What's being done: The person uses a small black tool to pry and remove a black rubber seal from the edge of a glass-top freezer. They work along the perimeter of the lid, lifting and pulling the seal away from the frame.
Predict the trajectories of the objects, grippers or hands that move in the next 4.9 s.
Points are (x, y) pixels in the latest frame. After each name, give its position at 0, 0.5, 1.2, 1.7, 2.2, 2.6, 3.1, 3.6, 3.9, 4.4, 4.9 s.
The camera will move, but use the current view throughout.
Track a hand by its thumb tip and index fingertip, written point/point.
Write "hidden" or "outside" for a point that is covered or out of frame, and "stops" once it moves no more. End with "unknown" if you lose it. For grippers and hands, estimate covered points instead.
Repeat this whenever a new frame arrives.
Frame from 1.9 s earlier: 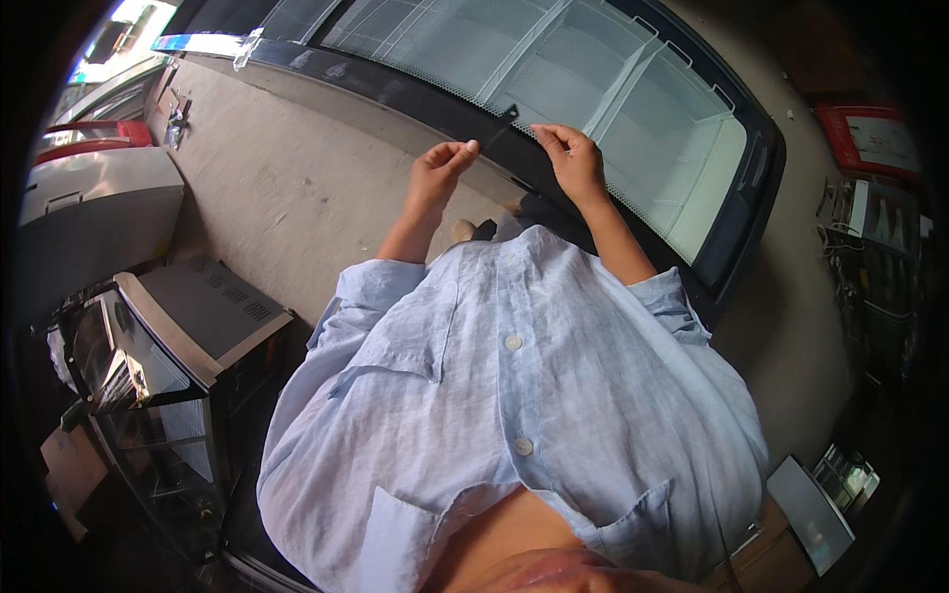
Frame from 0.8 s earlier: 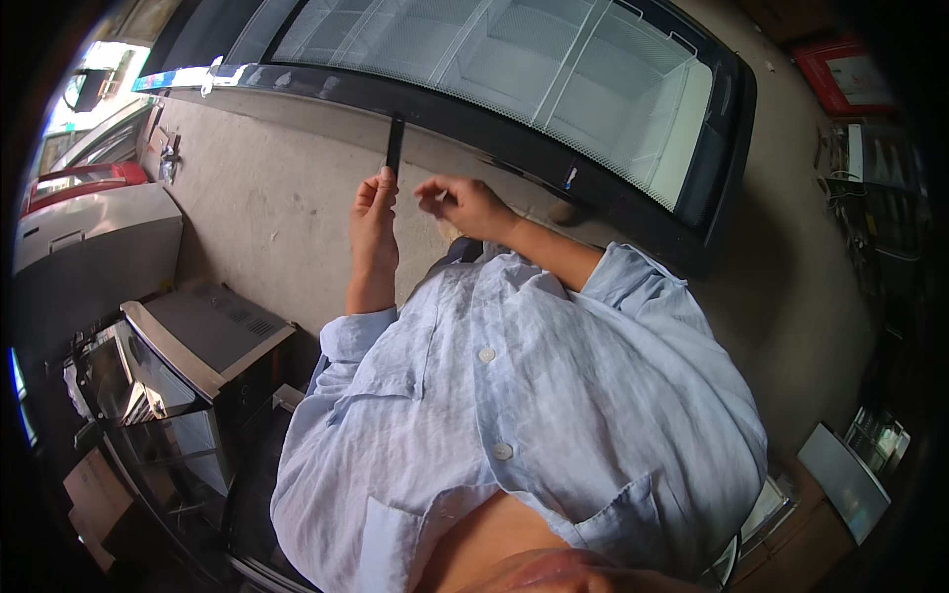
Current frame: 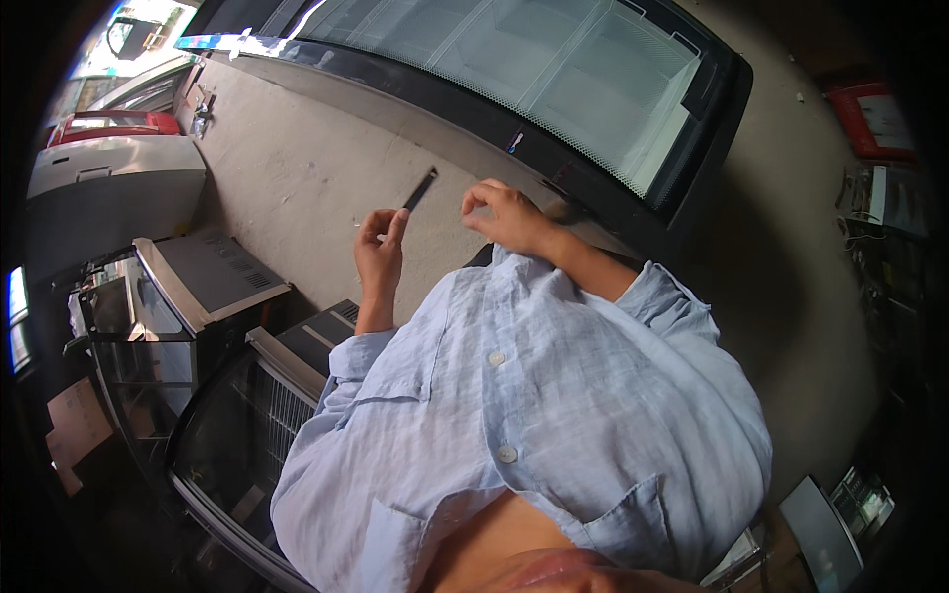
thin black scraper blade: (420, 190) (518, 162) (518, 125) (519, 129) (518, 136) (516, 127) (500, 129) (497, 129) (495, 134) (516, 128) (519, 129)
left hand: (407, 213)/(401, 221) (505, 164)/(491, 163) (507, 124)/(485, 128) (511, 130)/(485, 132) (507, 135)/(484, 135) (472, 101)/(491, 115) (507, 133)/(511, 141) (501, 137)/(509, 141) (500, 142)/(509, 145) (419, 159)/(431, 163) (396, 178)/(397, 170)
right hand: (464, 222)/(471, 211) (533, 157)/(540, 153) (524, 116)/(543, 117) (526, 121)/(544, 120) (529, 130)/(547, 130) (538, 135)/(546, 142) (526, 132)/(536, 136) (522, 136)/(533, 139) (521, 142)/(532, 143) (537, 135)/(547, 140) (541, 135)/(550, 139)

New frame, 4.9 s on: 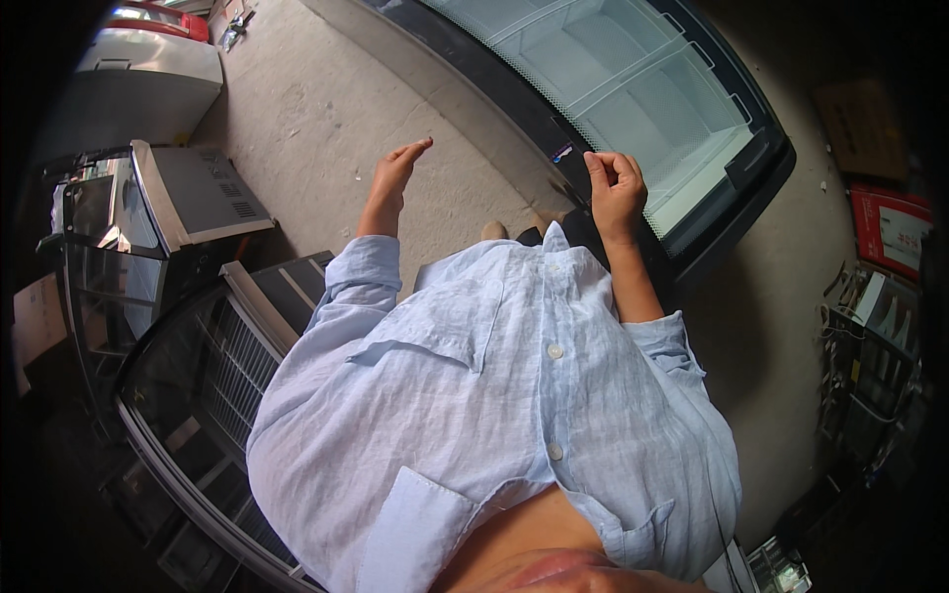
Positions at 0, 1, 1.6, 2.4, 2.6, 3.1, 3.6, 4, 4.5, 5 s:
thin black scraper blade: (571, 139) (574, 144) (557, 160) (562, 134) (561, 133) (563, 140) (565, 141) (566, 141) (560, 136) (621, 151)
left hand: (426, 146)/(427, 138) (412, 144)/(394, 129) (548, 148)/(541, 144) (555, 125)/(528, 120) (555, 126)/(527, 122) (556, 132)/(529, 126) (557, 136)/(530, 128) (558, 136)/(533, 125) (557, 153)/(564, 128) (553, 153)/(566, 131)
right hand: (591, 153)/(597, 160) (594, 160)/(600, 167) (576, 165)/(584, 167) (574, 129)/(589, 135) (573, 129)/(589, 134) (575, 135)/(592, 137) (577, 136)/(595, 140) (577, 139)/(594, 143) (577, 143)/(588, 145) (637, 166)/(639, 175)

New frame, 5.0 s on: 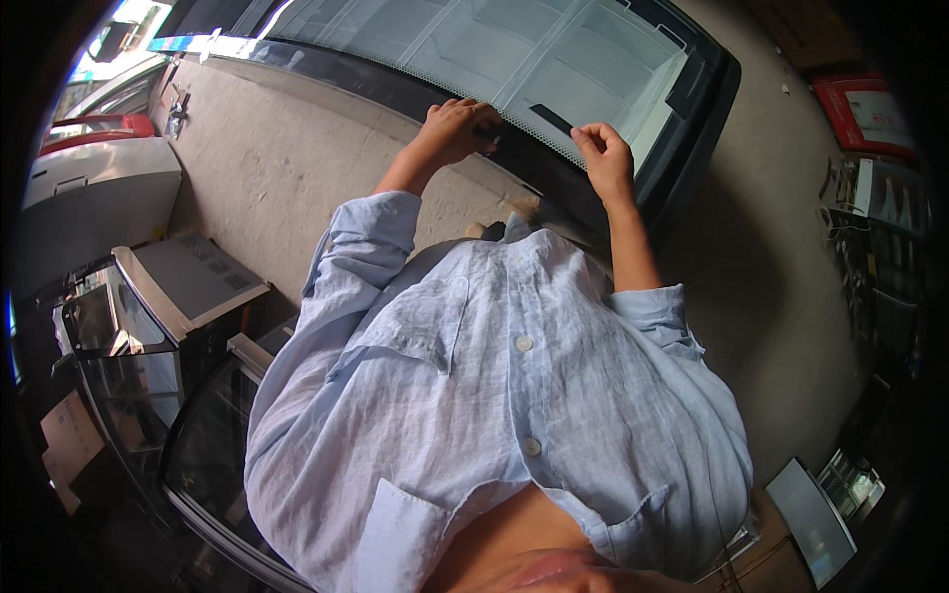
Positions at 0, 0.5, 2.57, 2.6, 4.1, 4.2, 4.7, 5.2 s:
thin black scraper blade: (553, 120) (524, 143) (534, 144) (535, 143) (498, 127) stops
left hand: (488, 145)/(494, 119) (487, 141)/(485, 127) (466, 170)/(462, 179) (466, 172)/(462, 181) (487, 121)/(465, 123) stops
right hand: (573, 130)/(579, 138) (547, 154)/(557, 160) (558, 153)/(562, 156) (558, 153)/(562, 156) (506, 119)/(526, 120) stops

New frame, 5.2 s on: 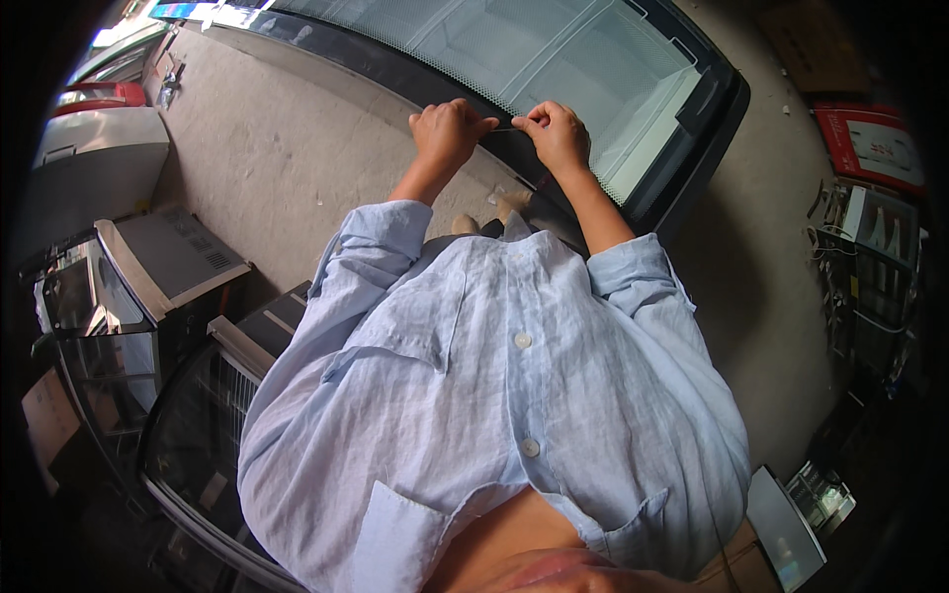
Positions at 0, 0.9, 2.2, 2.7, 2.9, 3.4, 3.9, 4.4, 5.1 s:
thin black scraper blade: (504, 129) (495, 126) (505, 136) (545, 149) (544, 155) (545, 160) (549, 163) (554, 171) (573, 171)
left hand: (494, 120)/(469, 120) (486, 124)/(460, 124) (496, 133)/(468, 132) (537, 150)/(511, 144) (535, 153)/(509, 147) (537, 156)/(507, 150) (540, 157)/(512, 148) (545, 163)/(519, 155) (543, 183)/(545, 162)
right hand: (514, 121)/(534, 121) (505, 120)/(526, 119) (515, 126)/(537, 126) (554, 144)/(573, 147) (554, 147)/(574, 149) (556, 154)/(578, 156) (559, 159)/(581, 161) (564, 169)/(585, 173) (589, 186)/(595, 189)

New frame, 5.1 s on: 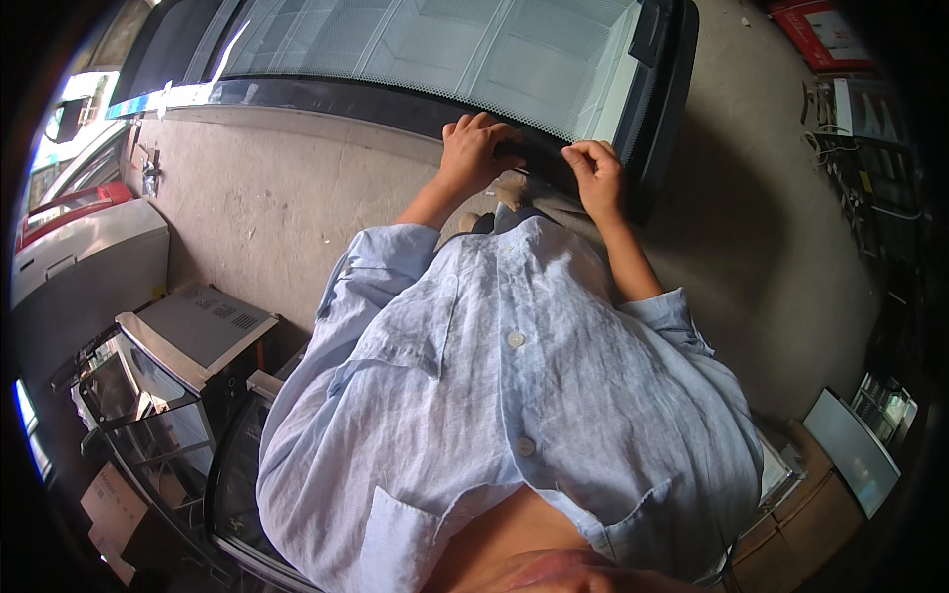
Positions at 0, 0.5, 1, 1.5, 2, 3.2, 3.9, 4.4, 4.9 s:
thin black scraper blade: (544, 139) (566, 129) (564, 129) (563, 130) (559, 133) (519, 140) stops
left hand: (519, 161)/(515, 139) (521, 149)/(517, 130) (522, 147)/(516, 139) (513, 150)/(514, 148) (480, 168)/(473, 172) (508, 140)/(482, 139) (512, 145)/(488, 145) (511, 137)/(484, 137) (511, 137)/(484, 135)
right hand: (564, 149)/(572, 151) (584, 144)/(588, 152) (581, 145)/(586, 152) (580, 145)/(585, 152) (576, 146)/(582, 151) (528, 130)/(547, 128) (536, 140)/(556, 143) (532, 134)/(551, 136) (533, 134)/(553, 136)

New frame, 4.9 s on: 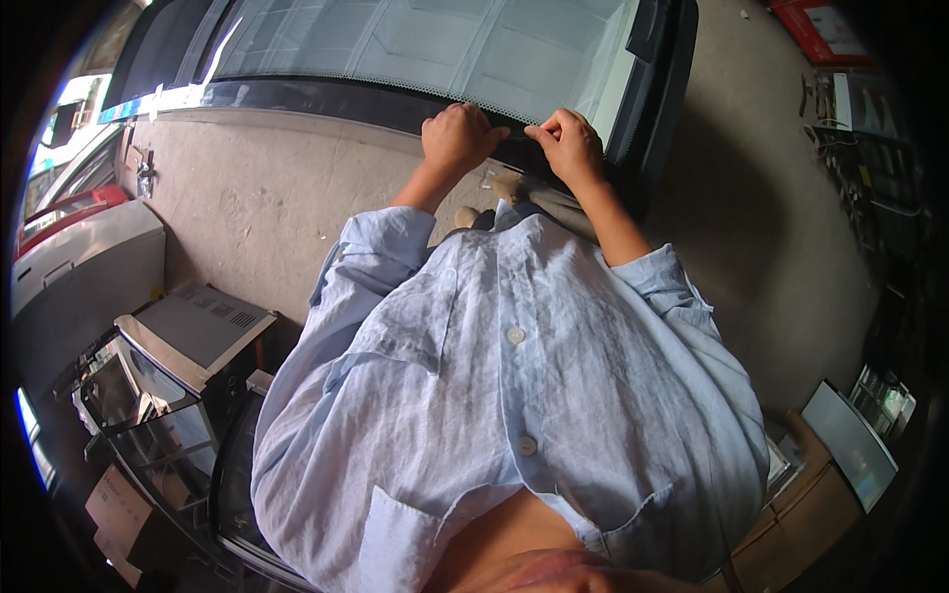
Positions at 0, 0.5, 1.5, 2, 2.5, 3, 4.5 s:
right hand: (529, 130)/(549, 131) (529, 133)/(550, 135) (529, 134)/(551, 137) (530, 147)/(549, 151) stops

